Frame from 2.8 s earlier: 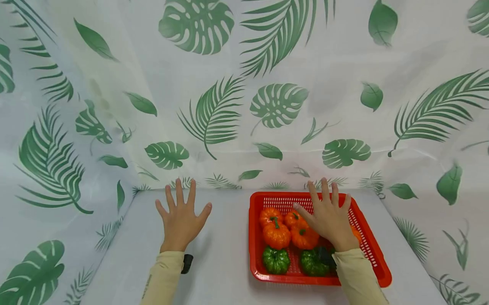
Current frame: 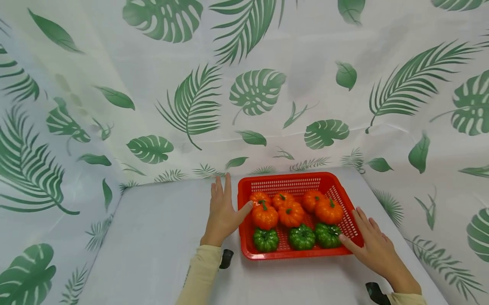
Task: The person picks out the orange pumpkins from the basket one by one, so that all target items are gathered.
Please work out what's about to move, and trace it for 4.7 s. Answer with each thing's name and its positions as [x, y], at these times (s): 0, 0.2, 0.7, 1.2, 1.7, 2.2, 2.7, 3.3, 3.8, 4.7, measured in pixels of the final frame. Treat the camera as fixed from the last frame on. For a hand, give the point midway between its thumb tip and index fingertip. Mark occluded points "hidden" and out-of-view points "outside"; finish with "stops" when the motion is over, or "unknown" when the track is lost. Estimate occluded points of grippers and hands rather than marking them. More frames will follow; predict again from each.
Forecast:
small orange pumpkin: [264, 216] [264, 216] [264, 216] [268, 213] [267, 211] [260, 203] [242, 196] [222, 197] [220, 202] [219, 203]
left hand: [248, 187] [256, 190] [275, 197] [273, 207] [273, 210] [266, 201] [250, 194] [230, 198] [227, 202] [224, 199]

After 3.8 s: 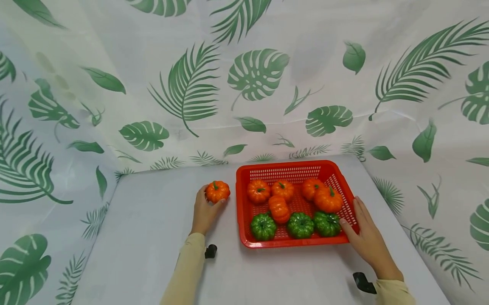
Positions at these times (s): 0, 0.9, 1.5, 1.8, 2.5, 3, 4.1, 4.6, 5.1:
small orange pumpkin: [279, 209] [279, 209] [279, 209] [279, 209] [278, 208] [279, 207] [264, 193] [233, 195] [213, 213]
left hand: [225, 191] [223, 188] [245, 172] [267, 176] [285, 199] [287, 205] [276, 189] [245, 190] [226, 209]

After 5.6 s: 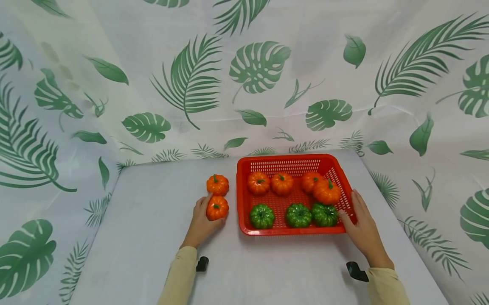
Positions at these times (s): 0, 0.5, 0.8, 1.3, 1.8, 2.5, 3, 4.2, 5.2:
left hand: [227, 205] [229, 208] [229, 205] [222, 185] [230, 172] [256, 162] [276, 159] [334, 187] [331, 187]

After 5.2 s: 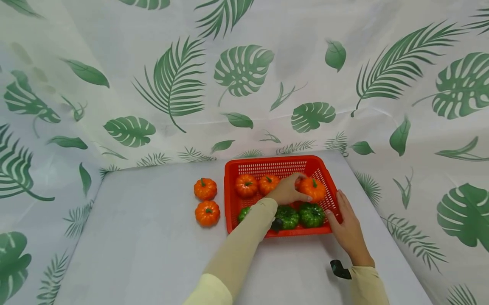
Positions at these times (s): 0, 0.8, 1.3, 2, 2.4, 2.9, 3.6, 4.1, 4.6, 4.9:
small orange pumpkin: [312, 190] [274, 169] [250, 159] [215, 158] [193, 164] [181, 180] [181, 191] stops
left hand: [317, 187] [280, 168] [256, 157] [222, 156] [200, 164] [188, 181] [187, 192] [185, 185] [199, 163] [217, 159]

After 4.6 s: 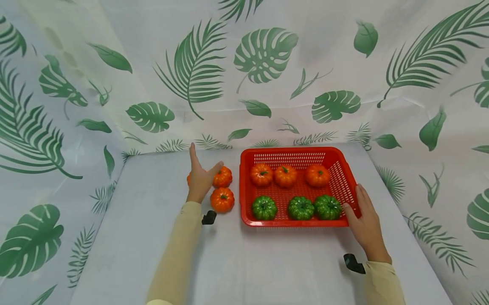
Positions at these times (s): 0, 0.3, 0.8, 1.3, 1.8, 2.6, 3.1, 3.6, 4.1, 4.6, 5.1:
small orange pumpkin: [261, 175] [261, 175] [261, 175] [264, 173] [271, 174] [271, 176] [272, 171] [269, 166] [257, 165] [231, 170] [204, 181]
left hand: [216, 152] [234, 148] [263, 153] [273, 164] [279, 172] [279, 173] [280, 168] [278, 162] [265, 162] [240, 167] [214, 179]

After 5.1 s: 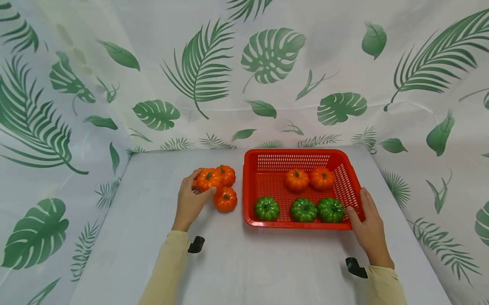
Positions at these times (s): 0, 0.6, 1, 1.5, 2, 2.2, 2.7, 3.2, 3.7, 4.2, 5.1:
small orange pumpkin: [209, 180] [197, 200] stops
left hand: [218, 178] [205, 198] [205, 200] [207, 197] [205, 182] [210, 171] [238, 151] [264, 150] [290, 149] [304, 158] [308, 176]

